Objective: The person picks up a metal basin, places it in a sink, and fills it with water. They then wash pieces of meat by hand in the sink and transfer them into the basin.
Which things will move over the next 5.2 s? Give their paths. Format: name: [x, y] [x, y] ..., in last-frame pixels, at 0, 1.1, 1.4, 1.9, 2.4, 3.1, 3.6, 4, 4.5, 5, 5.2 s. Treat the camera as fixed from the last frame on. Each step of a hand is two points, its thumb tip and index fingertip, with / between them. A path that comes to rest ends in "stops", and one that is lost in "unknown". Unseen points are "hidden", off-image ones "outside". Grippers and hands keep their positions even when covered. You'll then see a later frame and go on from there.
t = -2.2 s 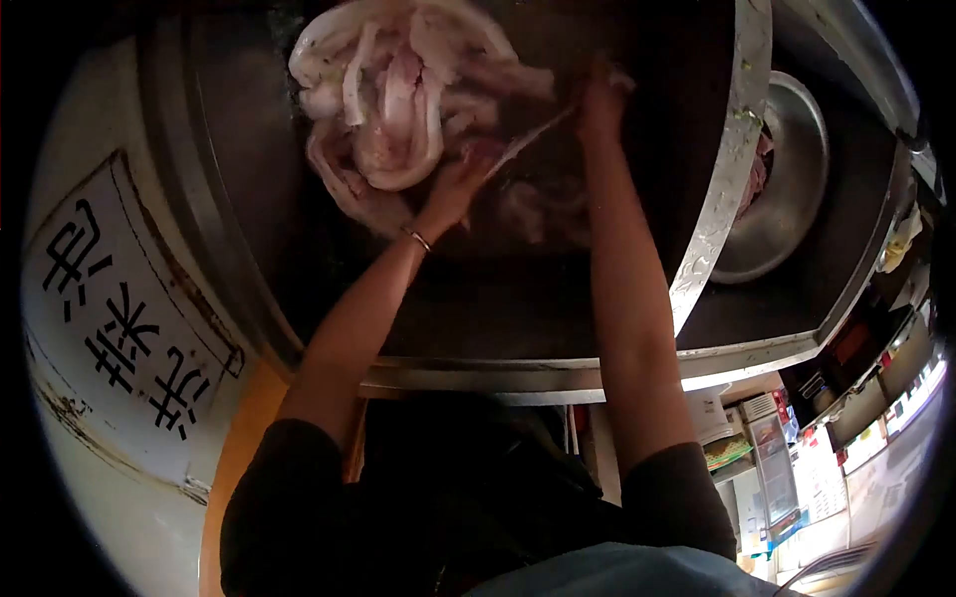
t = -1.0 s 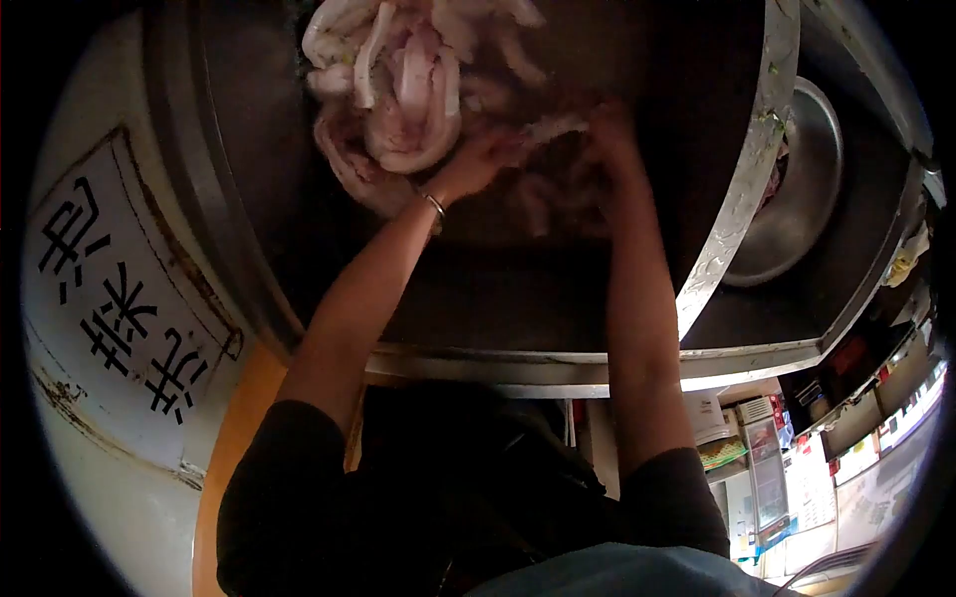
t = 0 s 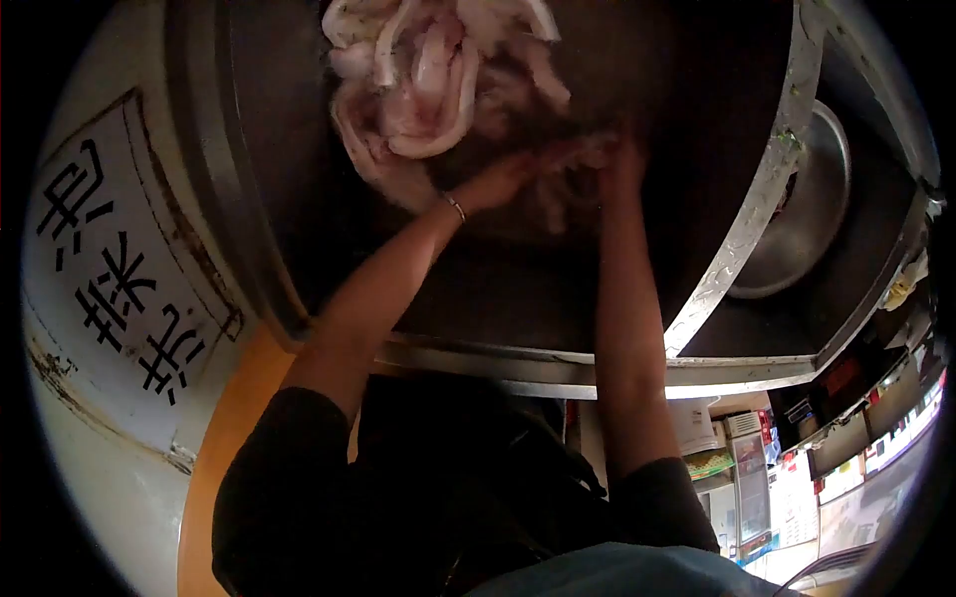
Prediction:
long thin pork strip: [575, 154] [589, 183] [610, 188] [556, 155] [590, 109] [580, 135] [544, 130] [548, 141] [562, 127] [564, 143] [576, 136]
left hand: [537, 169]/[554, 157] [562, 184]/[567, 171] [566, 197]/[575, 183] [492, 220]/[496, 200] [580, 154]/[576, 136] [590, 140]/[587, 141] [544, 123]/[560, 136] [556, 132]/[566, 150] [573, 110]/[580, 137] [574, 141]/[577, 153] [581, 143]/[585, 136]
right hand: [628, 118]/[619, 113] [635, 205]/[637, 185] [563, 170]/[558, 163] [632, 85]/[624, 90] [581, 109]/[565, 109] [614, 96]/[594, 90] [616, 89]/[607, 92] [577, 91]/[566, 89] [635, 66]/[589, 64] [585, 78]/[589, 73] [622, 72]/[608, 65]

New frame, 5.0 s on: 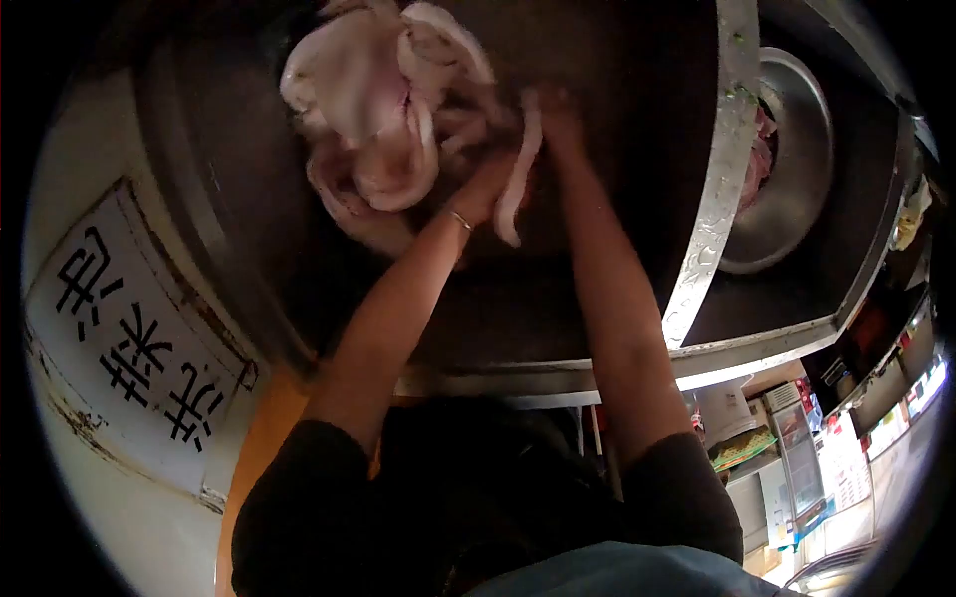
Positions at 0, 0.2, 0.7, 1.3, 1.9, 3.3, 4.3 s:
long thin pork strip: [526, 157] [534, 147] [536, 173] [545, 146] [538, 153] [530, 134] [534, 137]
curved pink pork piece: [757, 167] [757, 167] [757, 167] [757, 167] [757, 167] [757, 167] [734, 202]
left hand: [530, 153]/[535, 164] [535, 154]/[540, 145] [538, 151]/[539, 124] [546, 150]/[540, 136] [535, 154]/[531, 156] [514, 141]/[517, 141] [521, 150]/[518, 147]
right hand: [535, 88]/[540, 81] [568, 72]/[555, 69] [547, 104]/[550, 99] [557, 79]/[549, 88] [583, 79]/[565, 83] [744, 164]/[745, 152] [739, 174]/[736, 170]

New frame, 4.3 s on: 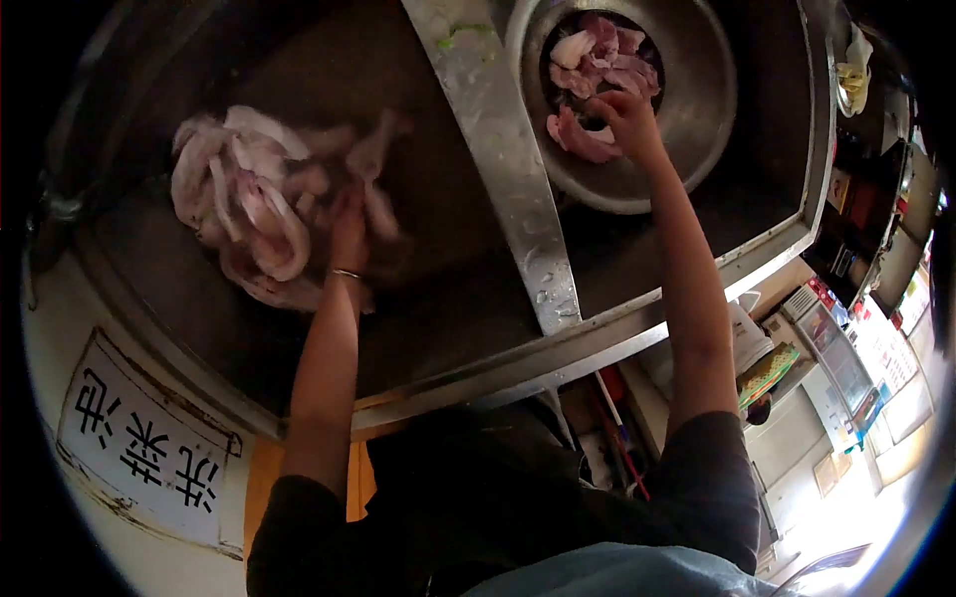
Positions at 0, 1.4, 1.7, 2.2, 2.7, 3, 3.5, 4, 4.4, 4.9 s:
curved pink pork piece: [597, 137] [636, 107] [636, 107] [621, 128] [624, 111] [641, 105] [648, 109] [649, 104] [639, 105] [597, 110]
left hand: [357, 185]/[363, 181] [332, 181]/[340, 171] [343, 186]/[350, 177] [350, 187]/[356, 182] [351, 188]/[360, 180] [367, 181]/[372, 175] [367, 180]/[374, 175] [363, 180]/[368, 174] [358, 181]/[363, 172] [366, 191]/[370, 181]
right hand: [593, 104]/[593, 101] [558, 120]/[563, 117] [574, 134]/[577, 126] [604, 136]/[605, 130] [624, 133]/[621, 111] [648, 130]/[645, 103] [658, 127]/[655, 104] [665, 114]/[658, 89] [660, 102]/[657, 88] [711, 94]/[693, 78]

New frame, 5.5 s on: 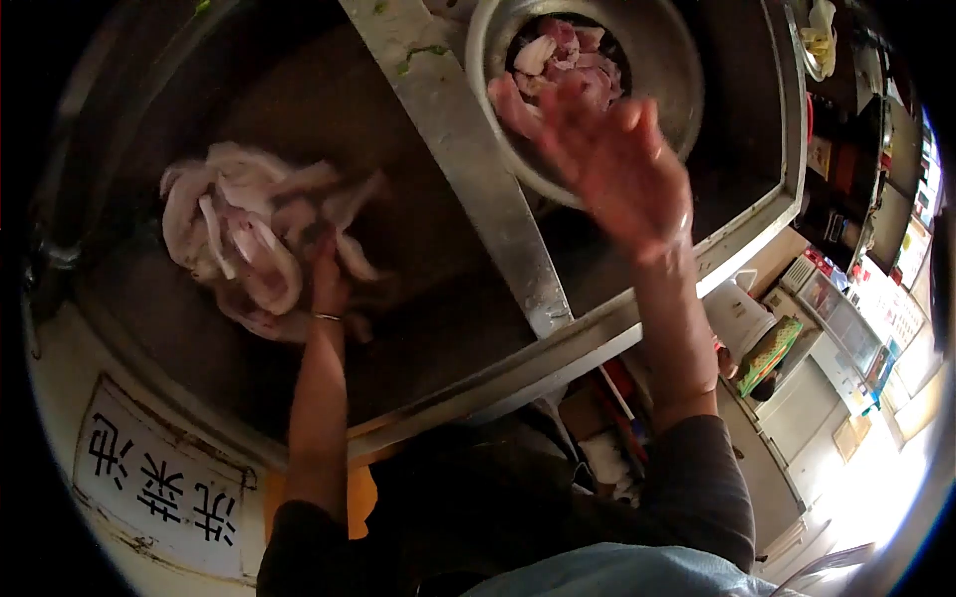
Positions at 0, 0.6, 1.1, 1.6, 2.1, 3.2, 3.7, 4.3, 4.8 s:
long thin pork strip: [347, 216] [342, 242] [337, 202] [357, 235] [351, 206] [342, 221] [343, 171] [350, 165] [336, 170]
left hand: [328, 230]/[336, 220] [332, 250]/[336, 235] [333, 215]/[343, 202] [354, 245]/[363, 230] [337, 227]/[340, 220] [336, 236]/[344, 223] [340, 222]/[356, 222] [354, 226]/[356, 215] [364, 232]/[366, 216]
right hand: [658, 109]/[627, 123] [376, 187]/[374, 174] [322, 171]/[339, 151] [332, 206]/[339, 184] [343, 162]/[343, 152] [344, 180]/[330, 180] [341, 180]/[346, 164] [342, 193]/[345, 179] [332, 201]/[333, 192]

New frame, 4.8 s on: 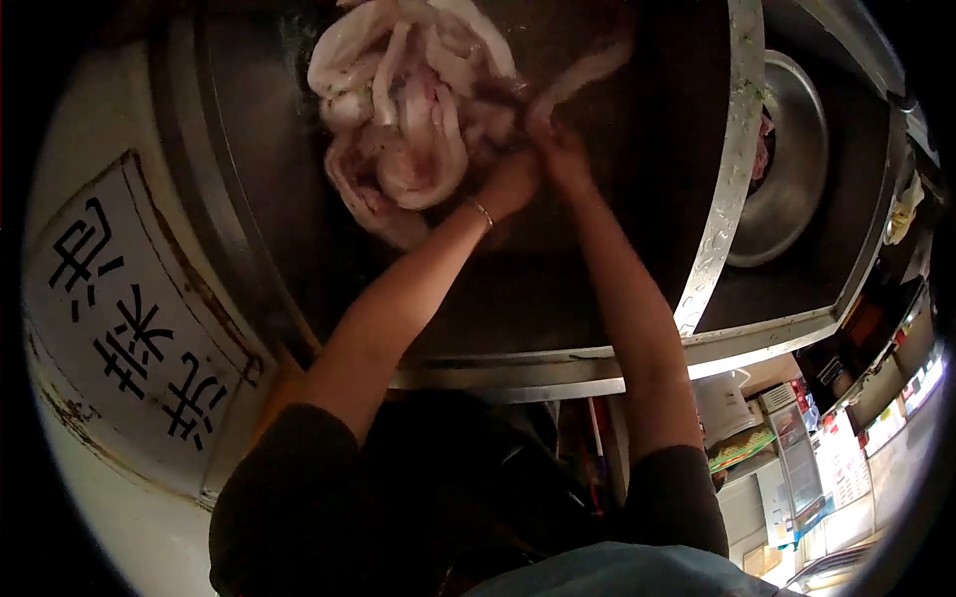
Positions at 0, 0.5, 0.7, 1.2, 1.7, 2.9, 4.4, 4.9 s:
long thin pork strip: [550, 101] [554, 108] [557, 139] [534, 106] [577, 86] [578, 119] [646, 157] [866, 275]
left hand: [542, 172]/[546, 158] [545, 170]/[543, 157] [545, 200]/[550, 193] [543, 176]/[533, 165] [537, 139]/[534, 131] [526, 190]/[524, 174] [530, 173]/[522, 156] [534, 125]/[544, 87]
right hand: [536, 125]/[535, 119] [546, 130]/[544, 118] [595, 104]/[601, 93] [544, 139]/[554, 152] [552, 123]/[552, 112] [588, 108]/[589, 97] [673, 190]/[668, 178] unknown

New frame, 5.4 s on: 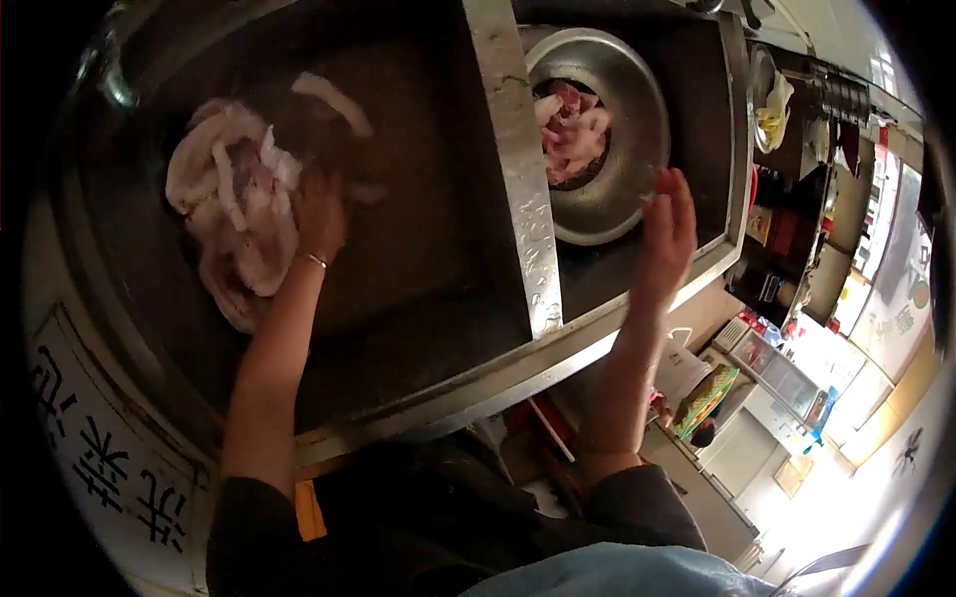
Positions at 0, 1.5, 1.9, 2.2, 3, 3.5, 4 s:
thick fatty pork strip: [269, 231] [315, 226] [292, 226] [297, 222] [316, 206] [340, 204] [358, 194]
left hand: [340, 193]/[334, 165] [355, 225]/[372, 217] [380, 225]/[382, 228] [370, 225]/[370, 223] [373, 211]/[376, 202] [368, 210]/[375, 207] [373, 239]/[373, 243]
right hand: [665, 198]/[675, 174] [389, 122]/[397, 117] [362, 178]/[368, 169] [384, 127]/[384, 129] [354, 175]/[360, 164] [359, 142]/[361, 130] [390, 94]/[384, 92]

